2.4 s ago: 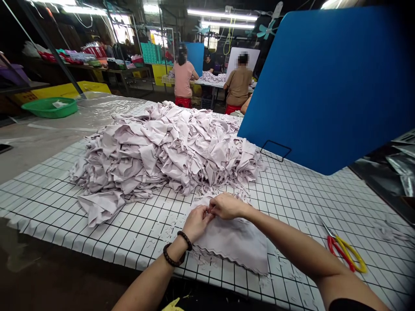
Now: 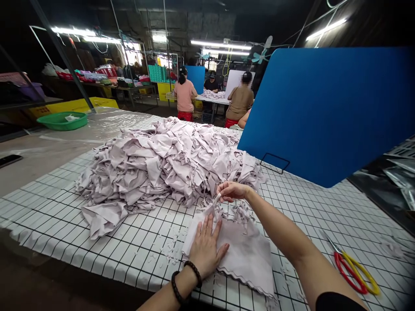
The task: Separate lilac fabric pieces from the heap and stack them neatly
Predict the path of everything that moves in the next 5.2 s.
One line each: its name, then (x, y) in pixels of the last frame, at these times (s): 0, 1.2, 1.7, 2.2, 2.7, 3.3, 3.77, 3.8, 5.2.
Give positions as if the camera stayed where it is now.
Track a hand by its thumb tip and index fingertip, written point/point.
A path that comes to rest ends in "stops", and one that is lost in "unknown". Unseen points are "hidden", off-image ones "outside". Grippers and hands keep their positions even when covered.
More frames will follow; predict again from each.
right hand: (223, 195)/(219, 196) (215, 195)/(218, 197) (216, 200)/(216, 199) (220, 196)/(222, 196) (221, 198)/(225, 200) (223, 193)/(224, 197) (221, 195)/(224, 195) (222, 194)/(224, 195) (216, 223)/(216, 224)

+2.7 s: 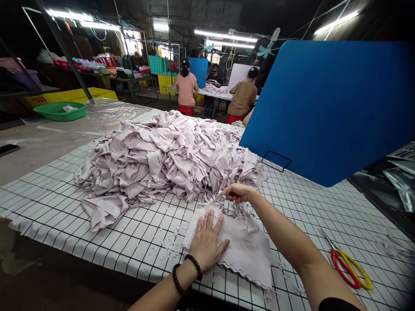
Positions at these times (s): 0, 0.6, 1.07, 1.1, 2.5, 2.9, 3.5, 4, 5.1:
right hand: (223, 194)/(226, 196) (225, 189)/(225, 193) (222, 191)/(225, 191) (223, 190)/(226, 191) (217, 219)/(217, 219) (221, 219)/(219, 218) (237, 194)/(240, 198) (221, 195)/(218, 194) (239, 174)/(249, 162)

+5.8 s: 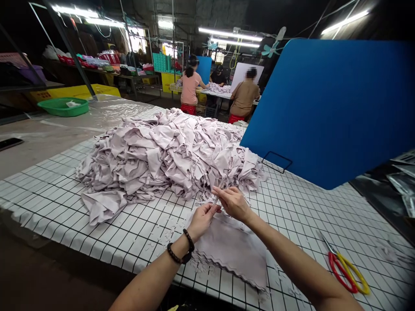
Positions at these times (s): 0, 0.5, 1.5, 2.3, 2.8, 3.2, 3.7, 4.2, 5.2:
lilac scalloped fabric piece with straps: hidden hidden hidden hidden hidden hidden (222, 162) (231, 160) (251, 189)
left hand: (218, 205)/(221, 209) (217, 215)/(219, 223) (213, 219)/(212, 220) (210, 236)/(208, 215) (220, 236)/(215, 212) (221, 237)/(216, 213) (218, 237)/(214, 212) (214, 197)/(214, 189) (234, 171)/(233, 176)
right hand: (221, 199)/(213, 189) (217, 214)/(217, 215) (215, 217)/(216, 217) (238, 252)/(239, 227) (225, 212)/(225, 209) (221, 186)/(222, 186) (221, 170)/(222, 171) (242, 170)/(242, 172) (283, 181)/(283, 184)

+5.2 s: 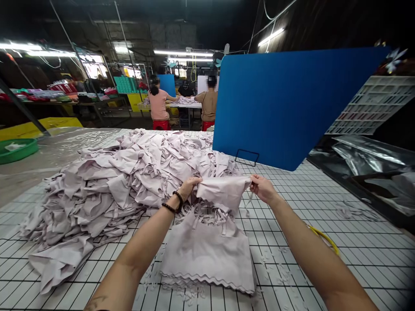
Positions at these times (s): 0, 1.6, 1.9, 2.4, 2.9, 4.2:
lilac scalloped fabric piece with straps: (223, 192) (226, 179) (223, 178) (233, 190) (226, 187) (213, 220)
right hand: (249, 176)/(250, 179) (232, 163)/(229, 159) (230, 163)/(227, 160) (259, 181)/(258, 178) (255, 180)/(255, 179) (252, 228)/(246, 227)

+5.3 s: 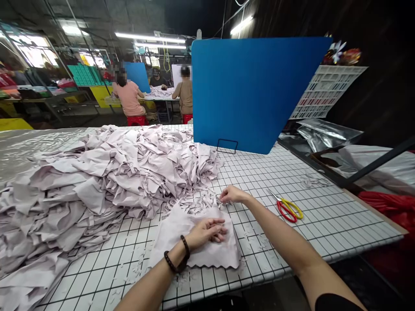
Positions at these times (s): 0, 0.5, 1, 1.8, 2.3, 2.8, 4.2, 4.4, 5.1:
left hand: (223, 226)/(226, 222) (216, 220)/(215, 212) (215, 221)/(214, 212) (204, 208)/(218, 212) (211, 214)/(217, 218) (215, 220)/(215, 221) (212, 228)/(209, 228) stops
right hand: (221, 200)/(221, 200) (218, 189)/(215, 189) (224, 179)/(222, 180) (210, 193)/(204, 181) (215, 209)/(206, 204) (217, 216)/(218, 218) (214, 224)/(216, 225) (214, 224)/(216, 225) (210, 226)/(211, 228)

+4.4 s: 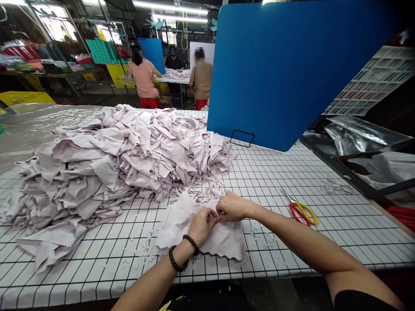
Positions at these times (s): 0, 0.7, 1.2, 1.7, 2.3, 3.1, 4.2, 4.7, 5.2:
left hand: (219, 219)/(216, 219) (218, 218)/(216, 220) (209, 214)/(206, 208) (191, 207)/(194, 201) (185, 206)/(188, 198) (184, 206)/(187, 198) (190, 209)/(195, 212) (190, 217)/(188, 211) (190, 215)/(189, 213)
right hand: (221, 215)/(223, 216) (217, 217)/(218, 218) (210, 191)/(210, 192) (186, 185)/(192, 189) (186, 186)/(193, 190) (194, 159)/(195, 159) (184, 208)/(176, 207) (195, 209)/(193, 211) (194, 212)/(192, 212)

